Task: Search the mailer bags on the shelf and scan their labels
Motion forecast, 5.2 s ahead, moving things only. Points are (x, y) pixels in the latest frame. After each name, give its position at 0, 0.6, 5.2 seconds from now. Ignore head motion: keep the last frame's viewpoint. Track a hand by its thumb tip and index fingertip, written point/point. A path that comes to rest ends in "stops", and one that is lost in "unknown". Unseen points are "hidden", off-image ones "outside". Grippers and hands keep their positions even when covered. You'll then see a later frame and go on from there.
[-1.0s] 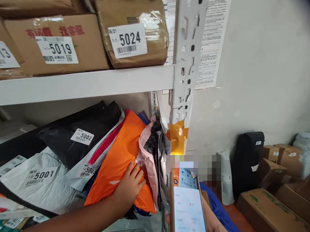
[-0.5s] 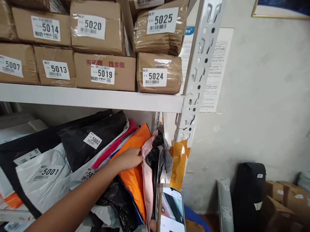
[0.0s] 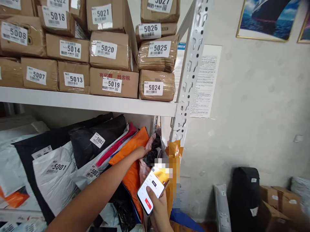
smartphone: (153, 188) (151, 191) (145, 169)
orange mailer bag: (130, 161) (130, 146) (107, 169)
pale pink mailer bag: (145, 164) (138, 167) hidden
left hand: (150, 148)/(146, 154) (134, 150)/(130, 156) unknown
right hand: (148, 186)/(151, 179) (147, 190)/(149, 177) (144, 177)/(147, 157)

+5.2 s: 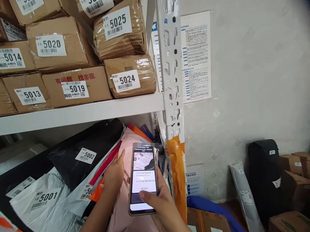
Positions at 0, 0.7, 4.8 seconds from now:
smartphone: (143, 179) (147, 199) (155, 195)
pale pink mailer bag: hidden (126, 180) (134, 194)
right hand: (141, 192)/(146, 162) (149, 187)/(149, 173) (156, 193)/(149, 180)

